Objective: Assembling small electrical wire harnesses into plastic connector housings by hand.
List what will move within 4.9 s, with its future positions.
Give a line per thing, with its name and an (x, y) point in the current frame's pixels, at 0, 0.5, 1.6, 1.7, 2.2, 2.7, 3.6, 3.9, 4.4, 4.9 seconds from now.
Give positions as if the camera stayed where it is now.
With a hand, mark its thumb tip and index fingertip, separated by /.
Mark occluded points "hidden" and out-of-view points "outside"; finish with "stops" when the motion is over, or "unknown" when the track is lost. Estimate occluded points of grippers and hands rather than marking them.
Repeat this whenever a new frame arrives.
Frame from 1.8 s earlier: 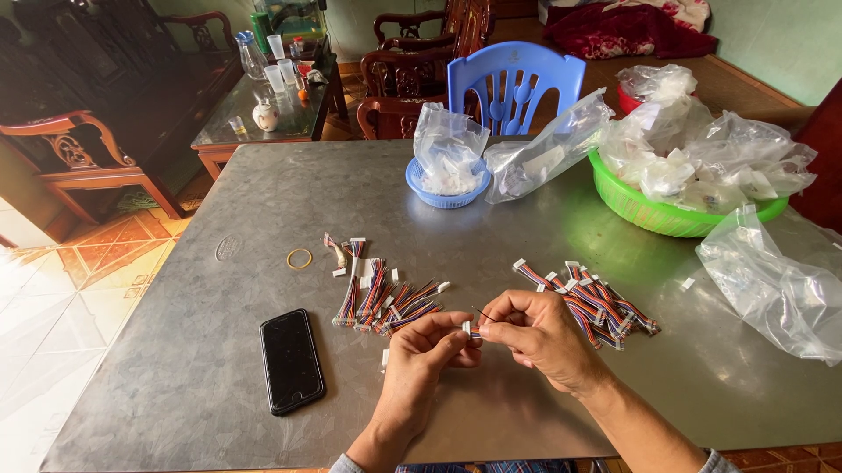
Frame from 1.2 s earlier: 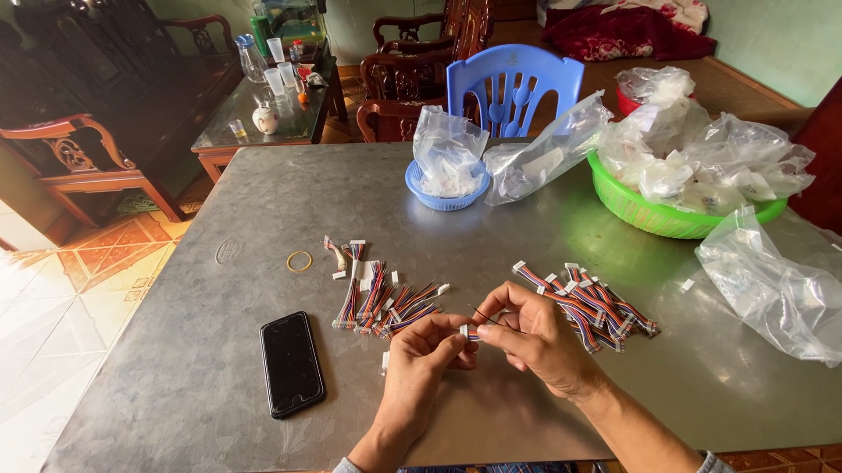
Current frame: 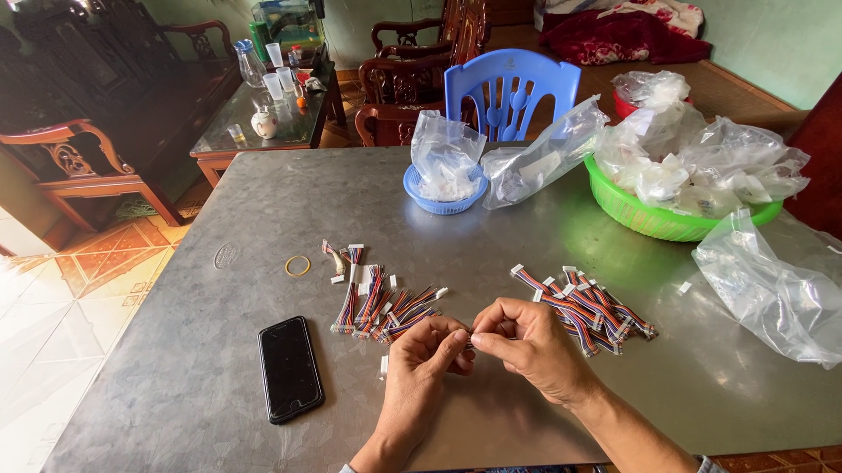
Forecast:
multicolored wire harness with white connectors: (482, 338) (481, 340) (482, 339) (482, 339) (485, 337) (539, 308) stops
multicolored wire harness with loose ends: hidden hidden hidden hidden (423, 316) (423, 316) (423, 316) (439, 313) (475, 328) (474, 335)
left hand: (465, 333)/(468, 341) (465, 338)/(465, 328) (465, 340)/(467, 330) (464, 340)/(467, 330) (459, 339)/(460, 332) (421, 338)/(415, 350) (413, 335)/(405, 336) (436, 329)/(434, 321) (473, 350)/(474, 352) (482, 366)/(478, 365)
right hand: (472, 340)/(483, 345) (485, 337)/(491, 343) (478, 341)/(490, 350) (477, 341)/(487, 352) (473, 343)/(481, 358) (549, 292)/(561, 303) (483, 372)/(487, 358) (464, 346)/(474, 348) (465, 340)/(477, 351) (460, 347)/(480, 354)

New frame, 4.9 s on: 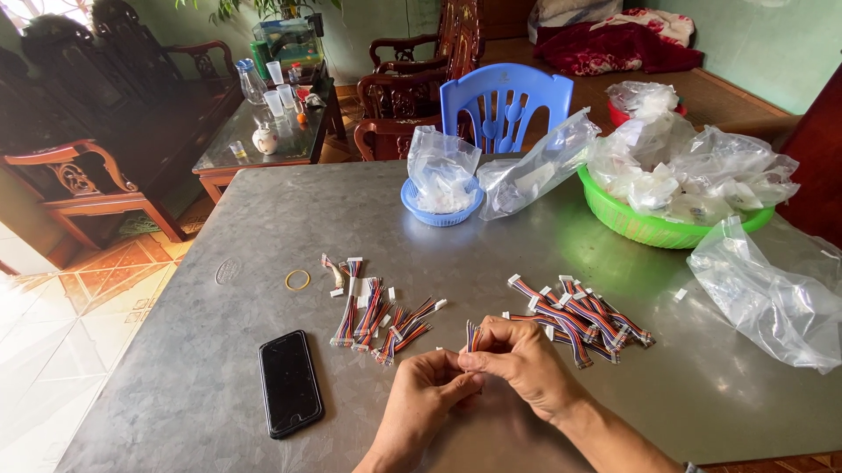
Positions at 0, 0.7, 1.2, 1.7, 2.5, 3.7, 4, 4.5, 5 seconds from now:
multicolored wire harness with loose ends: (471, 347) (482, 359) (465, 340) (470, 336) (503, 319) (497, 325) (492, 331) stops
small white plastic connector housing: (438, 349) (438, 349) (438, 349) (438, 349) (438, 349) (455, 344) (447, 336) (451, 336) (455, 338)
left hand: (480, 377)/(477, 377) (496, 390)/(485, 392) (474, 365)/(459, 370) (465, 353)/(473, 368) (423, 361)/(431, 344) (453, 344)/(454, 345) (441, 338)/(449, 325) (449, 344)/(453, 323) (454, 348)/(457, 328)
right hand: (458, 359)/(477, 366) (471, 338)/(488, 347) (466, 352)/(466, 346) (465, 345)/(473, 354) (493, 313)/(497, 317) (478, 341)/(492, 343) (471, 345)/(480, 348) (473, 348)/(469, 346) (471, 348)/(472, 349)

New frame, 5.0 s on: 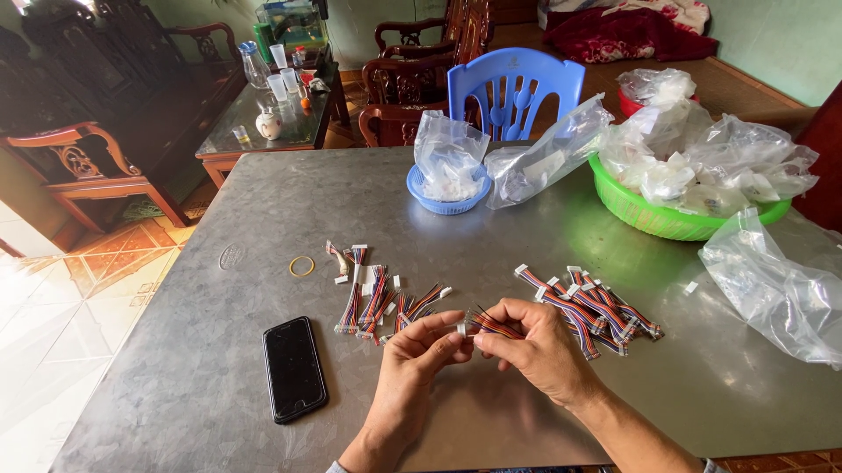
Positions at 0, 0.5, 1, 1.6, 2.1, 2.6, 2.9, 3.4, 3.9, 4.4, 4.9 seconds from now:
left hand: (460, 338)/(463, 317) (463, 341)/(459, 327) (464, 335)/(462, 336) (463, 340)/(464, 318) (462, 339)/(465, 317) (467, 336)/(463, 337) (463, 334)/(464, 340) (462, 342)/(463, 322) (463, 341)/(465, 319) (463, 342)/(465, 324) (463, 334)/(463, 337)

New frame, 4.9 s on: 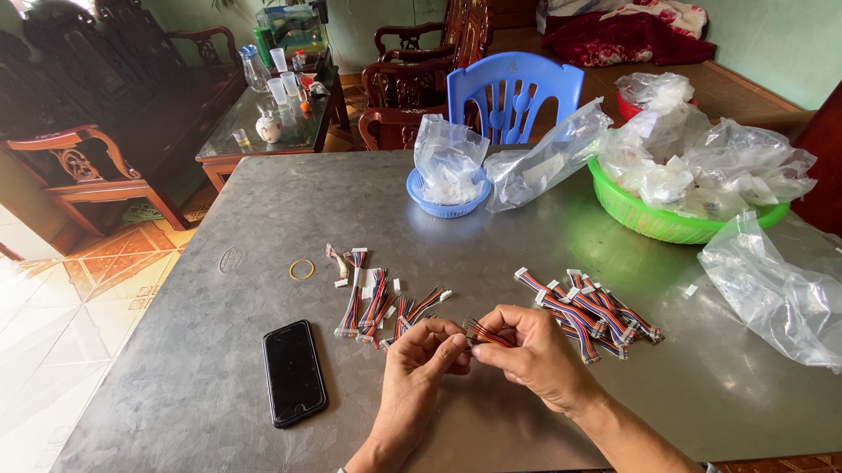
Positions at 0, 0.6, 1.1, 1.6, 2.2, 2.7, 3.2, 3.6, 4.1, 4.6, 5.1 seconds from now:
left hand: (463, 337)/(463, 340) (464, 344)/(465, 324) (463, 343)/(465, 323) (464, 339)/(464, 340) (466, 348)/(466, 325) (466, 346)/(469, 324) (465, 346)/(466, 326) (464, 346)/(467, 329) (464, 337)/(466, 342) (466, 347)/(468, 325) (466, 345)/(468, 324)
right hand: (473, 350)/(477, 349) (489, 342)/(498, 346) (481, 340)/(492, 347) (478, 350)/(488, 355) (487, 339)/(495, 341) (485, 340)/(500, 348) (480, 341)/(489, 347) (478, 344)/(490, 350) (474, 344)/(481, 346) (487, 341)/(502, 344) (480, 339)/(493, 346)

